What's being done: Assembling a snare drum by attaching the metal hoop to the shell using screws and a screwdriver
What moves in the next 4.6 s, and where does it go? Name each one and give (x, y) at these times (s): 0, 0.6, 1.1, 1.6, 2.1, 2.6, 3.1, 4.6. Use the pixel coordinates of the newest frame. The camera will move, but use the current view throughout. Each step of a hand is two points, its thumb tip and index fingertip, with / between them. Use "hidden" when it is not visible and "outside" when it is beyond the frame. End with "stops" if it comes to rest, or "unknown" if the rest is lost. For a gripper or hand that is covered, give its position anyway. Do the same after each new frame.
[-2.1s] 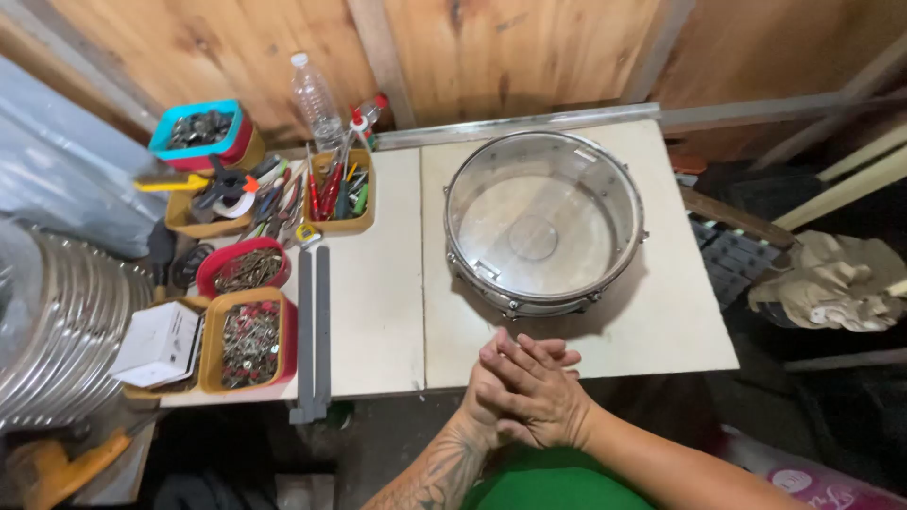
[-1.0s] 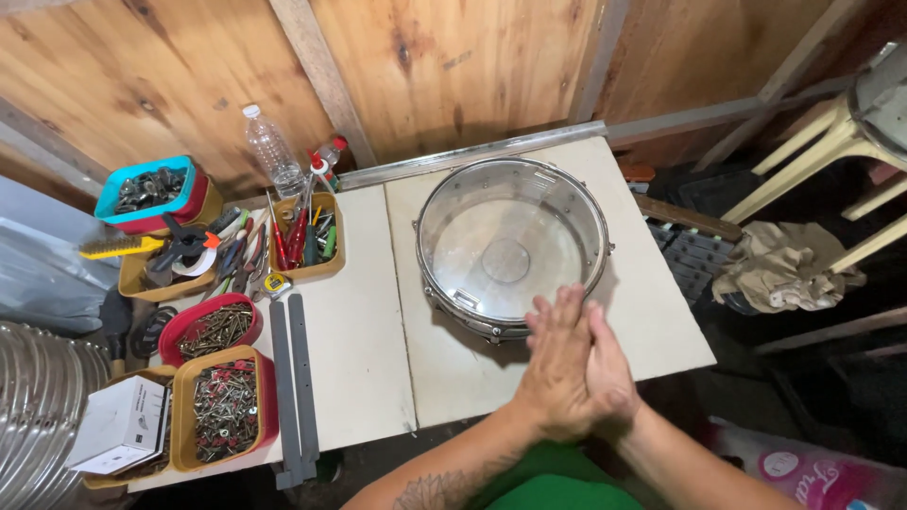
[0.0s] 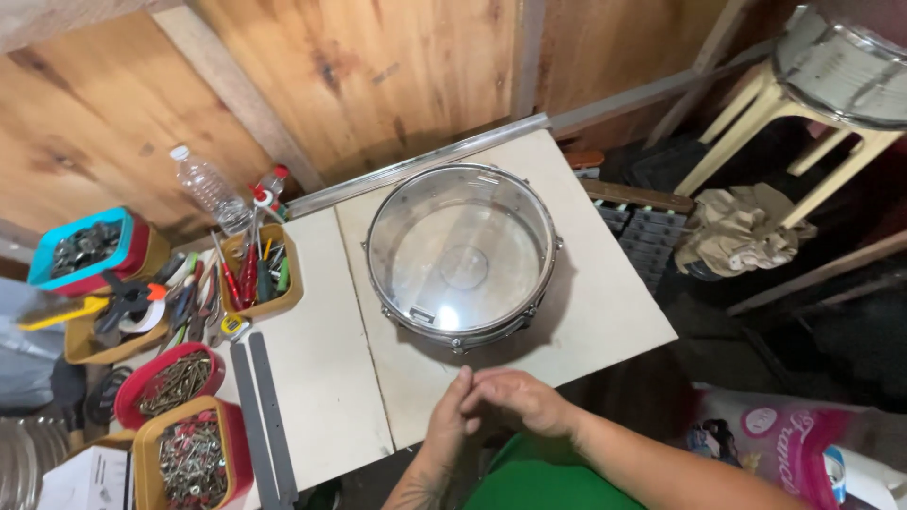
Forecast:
left hand: (469, 365)/(519, 373) (493, 367)/(534, 370) (480, 373)/(514, 367) (812, 461)/(866, 440) unknown
right hand: (480, 390)/(465, 409) (545, 371)/(517, 369) (538, 400)/(512, 387) (855, 503)/(847, 428) unknown

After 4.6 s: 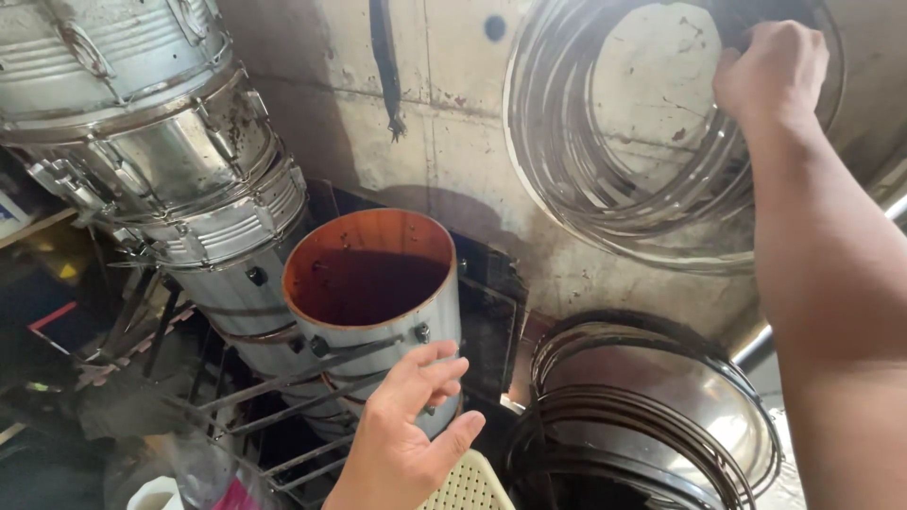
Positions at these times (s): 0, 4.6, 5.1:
left hand: (473, 421)/(465, 368) (333, 398)/(285, 357) outside

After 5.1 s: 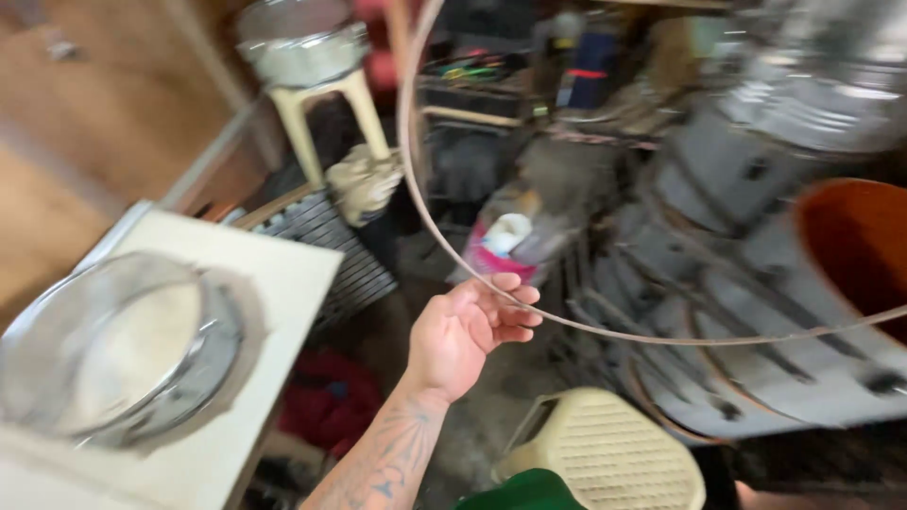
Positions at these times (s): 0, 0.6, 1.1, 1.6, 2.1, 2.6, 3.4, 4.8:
thin metal wire hoop: hidden (398, 189) (342, 91) (397, 86) (398, 137) (358, 135) (345, 128) (351, 125)
beige cloth rag: (364, 184) (364, 184) (364, 184) (364, 184) (364, 184) (363, 185) (368, 201) (335, 151)
left hand: (462, 290)/(516, 279) (265, 330)/(277, 311) (253, 220)/(249, 203) (333, 153)/(321, 148) (358, 175)/(356, 176) (345, 189)/(345, 194) (365, 209)/(365, 207) (316, 146)/(316, 146)

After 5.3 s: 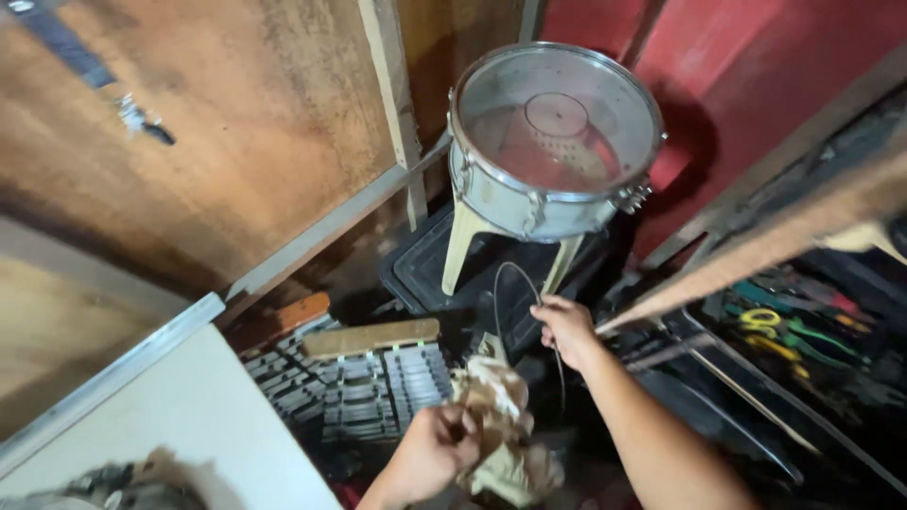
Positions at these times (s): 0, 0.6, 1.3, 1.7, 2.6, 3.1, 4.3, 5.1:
thin metal wire hoop: (530, 333) (550, 400) outside outside outside outside hidden outside
beige cloth rag: (499, 425) (544, 459) outside outside outside outside hidden hidden
left hand: (481, 441)/(476, 448) (533, 505)/(533, 450) outside outside outside outside unknown
right hand: (531, 308)/(535, 299) (574, 483)/(563, 471) outside outside outside outside unknown

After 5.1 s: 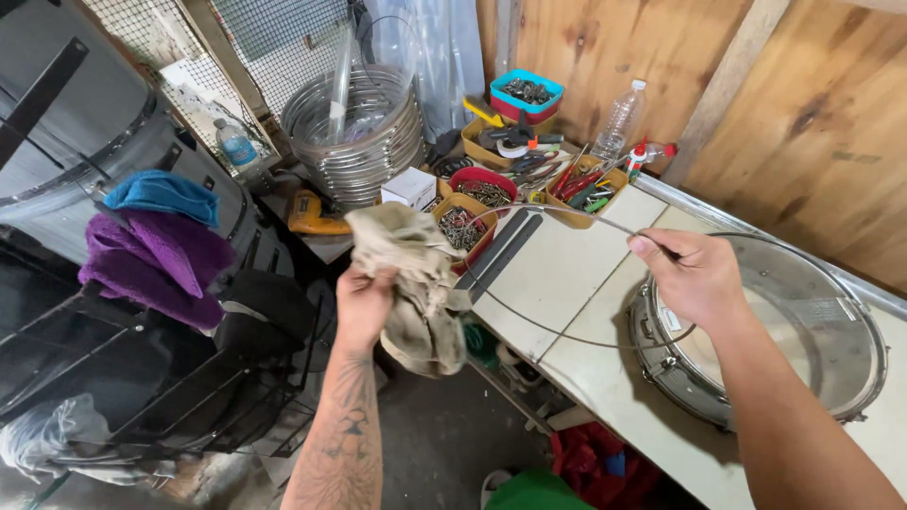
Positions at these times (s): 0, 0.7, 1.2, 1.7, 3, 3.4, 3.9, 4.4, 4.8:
thin metal wire hoop: (584, 276) (642, 271) (782, 266) (757, 307) (748, 276) (759, 291) (819, 347) (823, 334) (691, 311)
beige cloth rag: (411, 288) (480, 317) (542, 273) (551, 288) stops
left hand: (400, 262)/(401, 257) (431, 274)/(424, 263) (533, 243)/(489, 210) (571, 224)/(584, 223) (493, 220)/(475, 177) (539, 249)/(534, 219) (607, 315)/(607, 327) (616, 316)/(624, 318) (541, 325)/(543, 324)
right hand: (641, 241)/(638, 240) (755, 242)/(748, 238) outside outside (755, 506)/(801, 459) (754, 479)/(800, 459) (768, 500)/(814, 493) (778, 470)/(825, 466) (675, 408)/(701, 394)

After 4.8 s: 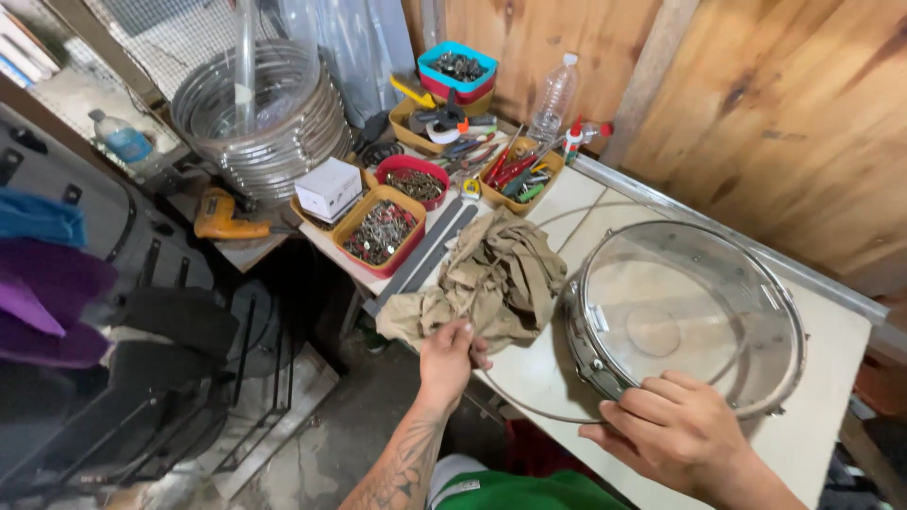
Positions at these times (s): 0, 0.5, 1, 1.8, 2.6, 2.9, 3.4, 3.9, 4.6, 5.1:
thin metal wire hoop: (609, 312) (506, 271) (460, 262) (445, 373) (500, 274) (503, 269) (497, 272) (501, 315) stops
small purple-bladed knife: hidden hidden hidden hidden hidden hidden hidden (498, 200) (541, 286) (543, 291)
left hand: (467, 327)/(472, 324) (412, 275)/(418, 295) (400, 216)/(410, 212) (433, 303)/(453, 302) (494, 153)/(494, 151) (493, 157)/(499, 164) (495, 90)/(509, 77) (463, 226)/(490, 218) (513, 285)/(520, 295) (515, 285)/(501, 300)
right hand: (579, 432)/(607, 414) (441, 296)/(460, 285) (428, 369)/(440, 363) (534, 399)/(544, 376) (545, 274)/(555, 269) (542, 269)/(555, 267) (542, 269)/(549, 268) (565, 352)/(575, 347) (565, 328)/(583, 314) (564, 301)/(560, 336)

